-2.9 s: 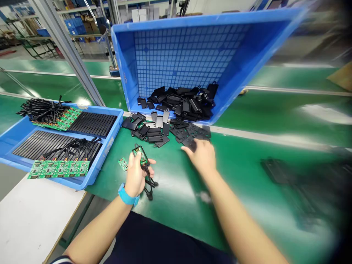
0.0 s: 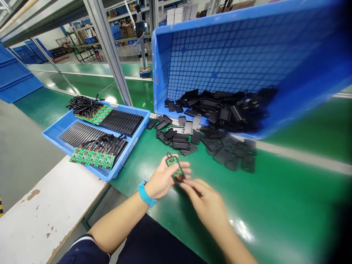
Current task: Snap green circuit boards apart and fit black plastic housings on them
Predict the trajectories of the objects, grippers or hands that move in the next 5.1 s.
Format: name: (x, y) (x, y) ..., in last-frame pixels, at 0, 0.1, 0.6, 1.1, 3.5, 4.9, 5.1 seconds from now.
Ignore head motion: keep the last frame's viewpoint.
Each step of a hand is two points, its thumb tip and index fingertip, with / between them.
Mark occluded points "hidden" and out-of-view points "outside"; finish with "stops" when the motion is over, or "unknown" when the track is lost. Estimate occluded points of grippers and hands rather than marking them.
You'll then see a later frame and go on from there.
green circuit board with cable: (175, 169) (175, 168) (174, 168) (166, 163) hidden hidden hidden
black plastic housing base: (174, 167) (174, 167) (174, 167) (165, 162) hidden hidden hidden
strip of green circuit boards with cables: (92, 158) (92, 158) (92, 158) (92, 158) (88, 157) (190, 180) (189, 180)
left hand: (178, 164)/(178, 157) (178, 162)/(178, 157) (176, 164)/(176, 158) (167, 157)/(170, 157) unknown
right hand: (185, 185)/(179, 185) (184, 183)/(179, 184) (180, 179)/(178, 184) (215, 151)/(221, 155) (102, 169)/(92, 149) (239, 203)/(228, 182) (235, 202)/(226, 181)

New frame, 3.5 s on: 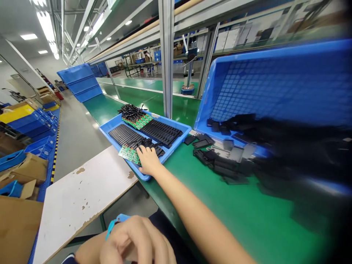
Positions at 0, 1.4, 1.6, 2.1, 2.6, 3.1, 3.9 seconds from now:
strip of green circuit boards with cables: (132, 155) (253, 212) (251, 211) (243, 206) (241, 206) stops
left hand: outside (212, 200)/(230, 220) (210, 200)/(227, 214) (193, 184)/(232, 214) (201, 190)/(223, 201) (220, 212)/(222, 196) (226, 215)/(229, 210)
right hand: (140, 168)/(136, 149) outside/(307, 237) outside/(304, 234) (306, 253)/(292, 227) (304, 236)/(307, 218) (216, 198)/(212, 191) (240, 201)/(236, 204)

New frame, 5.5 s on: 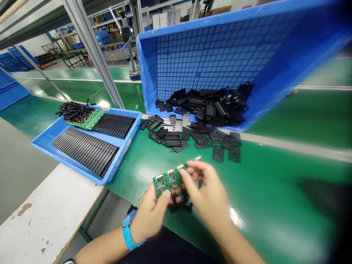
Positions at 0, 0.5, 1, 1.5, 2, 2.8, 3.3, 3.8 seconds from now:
strip of green circuit boards with cables: (177, 176) (179, 178) (181, 180) (179, 180) (180, 181) (180, 182) (181, 183) (181, 178)
left hand: (168, 190)/(171, 179) (169, 192)/(173, 183) (169, 192)/(173, 183) (167, 194)/(168, 180) (168, 195)/(170, 184) (167, 194)/(169, 184) (167, 196)/(170, 186) (166, 181)/(165, 169)
right hand: (184, 170)/(185, 165) (188, 171)/(186, 173) (199, 170)/(198, 177) (198, 170)/(197, 169) (201, 169)/(200, 176) (212, 166)/(209, 168) (213, 169)/(212, 175) (240, 213)/(235, 213)

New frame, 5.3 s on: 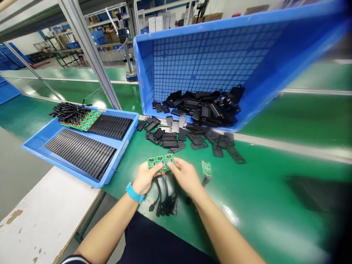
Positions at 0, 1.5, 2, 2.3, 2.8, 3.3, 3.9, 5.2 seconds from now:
green circuit board with cable: hidden (201, 168) (176, 175) (176, 176) (174, 174) (174, 173) (174, 173) (171, 172)
black plastic housing base: hidden (161, 152) (174, 174) (175, 175) (173, 172) (173, 171) (174, 172) (170, 171)
left hand: (163, 163)/(164, 162) (159, 152)/(159, 149) (160, 158)/(175, 160) (177, 170)/(176, 162) (178, 170)/(177, 164) (180, 173)/(176, 160) (177, 169)/(177, 164) (175, 169)/(175, 162)
right hand: (171, 161)/(170, 156) (208, 185)/(200, 187) (186, 192)/(185, 195) (185, 191)/(183, 200) (182, 187)/(184, 197) (185, 187)/(185, 196) (184, 186)/(186, 197) (177, 181)/(177, 193)

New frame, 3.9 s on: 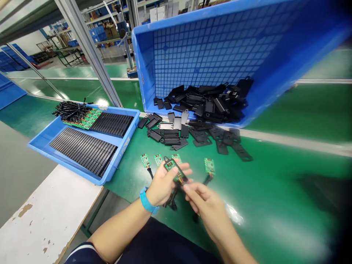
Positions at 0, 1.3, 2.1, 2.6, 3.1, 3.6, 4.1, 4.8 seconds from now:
green circuit board with cable: (209, 165) (209, 165) (209, 165) (209, 165) (209, 165) (197, 159) (190, 164) (180, 164)
black plastic housing base: (174, 170) (171, 169) (175, 160) (194, 171) hidden hidden hidden hidden
black plastic housing cover: hidden hidden (176, 158) (195, 170) hidden hidden hidden hidden
black plastic housing base: hidden hidden hidden hidden hidden (173, 143) (175, 163) (179, 163)
left hand: (177, 167)/(178, 162) (175, 167)/(175, 160) (171, 160)/(177, 158) (195, 184)/(194, 164) (172, 136)/(169, 134) (166, 144)/(165, 145) (167, 151)/(179, 153) (178, 159)/(176, 152)
right hand: (185, 185)/(187, 196) (178, 179)/(178, 192) (183, 164)/(180, 167) (196, 175)/(189, 168) unknown

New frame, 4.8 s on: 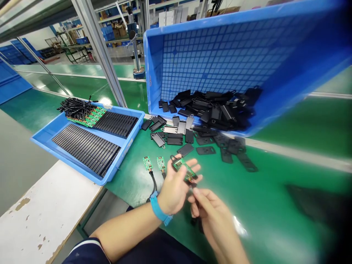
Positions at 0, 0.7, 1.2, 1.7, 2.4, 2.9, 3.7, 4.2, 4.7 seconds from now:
green circuit board with cable: (185, 170) (181, 171) (181, 175) (170, 164) hidden hidden hidden hidden hidden
green circuit board with cable: (178, 163) (178, 163) (178, 163) (178, 163) (178, 163) (178, 163) (177, 162) (181, 171) (178, 170)
black plastic housing base: (184, 169) (179, 170) (180, 174) (170, 163) (186, 177) (194, 180) hidden hidden hidden
black plastic housing cover: (206, 150) (206, 150) (206, 150) (205, 150) (188, 175) (196, 179) hidden hidden hidden
black plastic housing base: (158, 139) (158, 139) (158, 139) (158, 139) (158, 139) (158, 139) (151, 144) (171, 171) (176, 168)
left hand: (183, 165)/(181, 157) (181, 166)/(182, 162) (182, 171)/(183, 166) (170, 158)/(174, 162) (185, 171)/(195, 173) (197, 188)/(195, 170) (152, 146)/(152, 142) (170, 164)/(174, 160) (176, 167)/(176, 158)
right hand: (195, 189)/(192, 198) (190, 187)/(187, 187) (189, 187)/(188, 194) (198, 150)/(206, 146) (190, 188)/(191, 179) (200, 182)/(191, 178) (178, 171)/(183, 179) (191, 184)/(191, 187) (188, 182)/(188, 187)

